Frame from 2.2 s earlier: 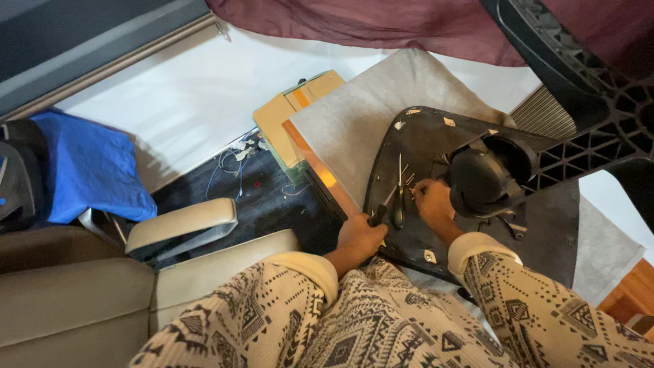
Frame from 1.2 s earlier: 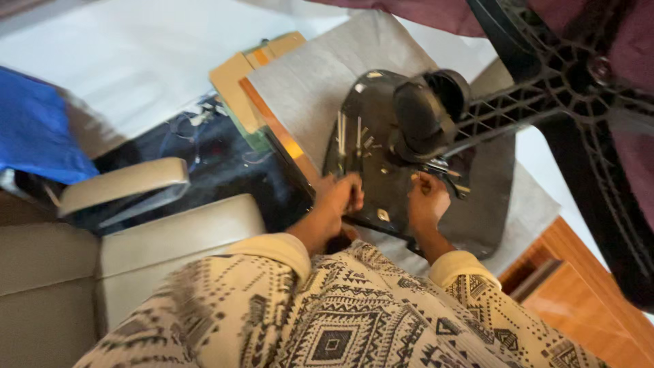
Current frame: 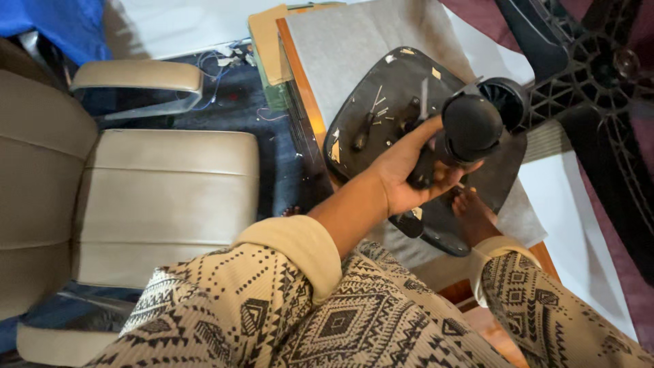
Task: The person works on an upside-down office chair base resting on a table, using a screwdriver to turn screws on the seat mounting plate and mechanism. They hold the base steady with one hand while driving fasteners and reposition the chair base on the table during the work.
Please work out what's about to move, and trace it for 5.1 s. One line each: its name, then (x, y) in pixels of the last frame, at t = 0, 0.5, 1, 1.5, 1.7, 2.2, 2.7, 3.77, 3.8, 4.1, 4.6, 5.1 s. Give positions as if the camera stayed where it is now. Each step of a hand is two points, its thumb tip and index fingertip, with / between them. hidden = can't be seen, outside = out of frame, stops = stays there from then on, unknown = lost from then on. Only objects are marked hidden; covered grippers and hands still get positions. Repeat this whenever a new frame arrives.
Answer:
black-handled screwdriver: (424, 164) (397, 187) (413, 204) (477, 221) (497, 223) (517, 208) (510, 210) stops
small metal screw: (461, 186) hidden hidden hidden hidden (465, 204) stops
left hand: (440, 122)/(461, 140) (399, 167)/(404, 182) (425, 188)/(424, 202) (470, 200)/(458, 208) (476, 201)/(471, 223) (431, 196)/(433, 202) (430, 202)/(432, 206) (417, 200)/(419, 205) (417, 200)/(419, 205) (417, 199)/(419, 204) (416, 200)/(417, 206) (424, 202)/(425, 208)
right hand: (462, 186)/(456, 189) (458, 176)/(457, 183) (468, 185)/(463, 189) (469, 226)/(464, 217) (495, 223)/(498, 222) (529, 204)/(526, 206) (520, 208)/(519, 208) stops

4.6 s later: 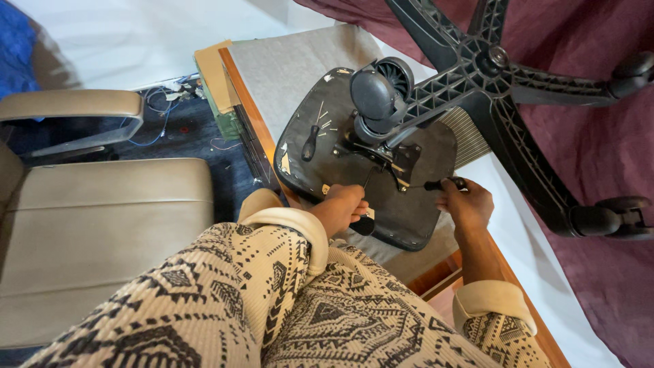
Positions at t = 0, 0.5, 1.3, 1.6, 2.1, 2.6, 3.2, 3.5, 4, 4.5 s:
black-handled screwdriver: (438, 185) (438, 185) (448, 178) (450, 173) (454, 171) (452, 169) (450, 168) (451, 168) (447, 167) (442, 167)
left hand: (361, 192)/(363, 198) (367, 192)/(370, 198) (416, 168)/(416, 183) (418, 159)/(422, 178) (413, 145)/(414, 172) unknown
right hand: (445, 181)/(446, 182) (445, 182)/(446, 181) (457, 176)/(457, 175) (458, 171)/(456, 171) (464, 169)/(464, 168) (460, 167)/(459, 167) (458, 165)/(457, 166) (459, 165)/(459, 165) (455, 161)/(463, 184) (448, 161)/(467, 183)

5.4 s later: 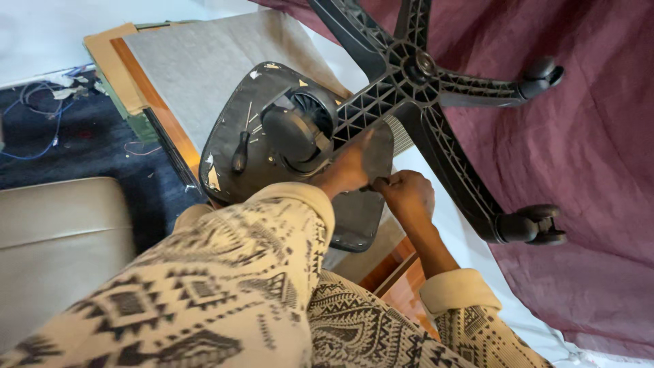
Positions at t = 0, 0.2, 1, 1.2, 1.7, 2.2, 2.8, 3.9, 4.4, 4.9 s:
black-handled screwdriver: (376, 185) (370, 183) (388, 182) (385, 181) (389, 182) (388, 177) (381, 180) (381, 182) (380, 181) (379, 189)
left hand: (378, 177)/(374, 124) (372, 182)/(371, 152) (390, 188)/(397, 140) (393, 195)/(399, 154) (391, 189)/(392, 135) (382, 178)/(392, 137) (381, 171)/(390, 139) (389, 187)/(393, 148) (384, 175)/(385, 142) (379, 189)/(384, 149)
right hand: (373, 184)/(389, 189) (374, 169)/(389, 196) (384, 182)/(389, 179) (384, 179)/(392, 190) (385, 185)/(386, 176) (384, 180)/(388, 174) (385, 180)/(392, 188) (383, 180)/(393, 192) (379, 177)/(384, 188) (381, 183)/(380, 184)

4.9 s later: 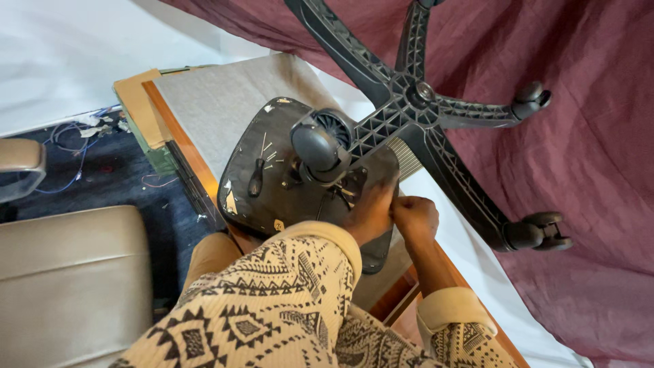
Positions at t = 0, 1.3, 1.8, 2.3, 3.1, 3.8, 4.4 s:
black-handled screwdriver: (393, 208) (398, 199) (398, 192) (391, 197) (391, 189) (393, 200) (392, 198)
left hand: (394, 207)/(397, 169) (390, 202)/(390, 179) (384, 194)/(391, 174) (383, 188)/(390, 166) (377, 193)/(381, 150) (384, 200)/(389, 163) (381, 209)/(392, 163)
right hand: (395, 202)/(394, 203) (397, 198)/(398, 192) (393, 195)/(395, 190) (392, 198)/(394, 197) (386, 193)/(388, 185) (387, 201)/(391, 194) (387, 202)/(391, 196)

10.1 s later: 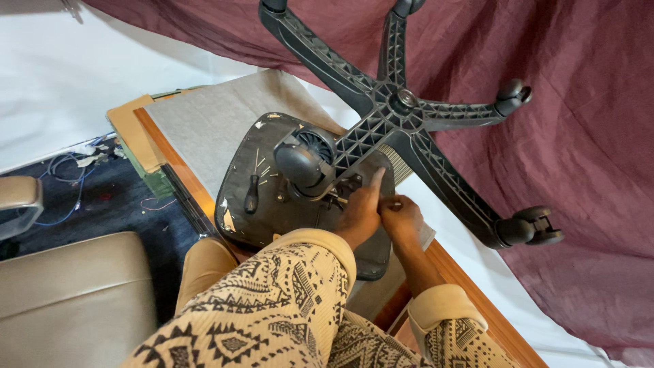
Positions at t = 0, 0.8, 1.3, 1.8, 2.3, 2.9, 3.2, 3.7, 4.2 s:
black-handled screwdriver: (386, 205) (381, 203) (385, 203) (374, 209) (377, 209) (375, 207) (374, 206) (371, 211) (368, 202)
left hand: (375, 204)/(381, 168) (369, 202)/(374, 164) (383, 201)/(375, 154) (331, 216)/(329, 205) (319, 234)/(319, 223) (314, 231)/(311, 220) (308, 231)/(299, 213) (302, 227)/(275, 202) (360, 209)/(356, 200)
right hand: (380, 204)/(386, 202) (375, 206)/(381, 201) (384, 205)/(380, 197) (379, 198)/(384, 192) (384, 200)/(391, 198) (375, 191)/(390, 218) (375, 192)/(383, 184) (374, 193)/(390, 202) (363, 207)/(367, 198)

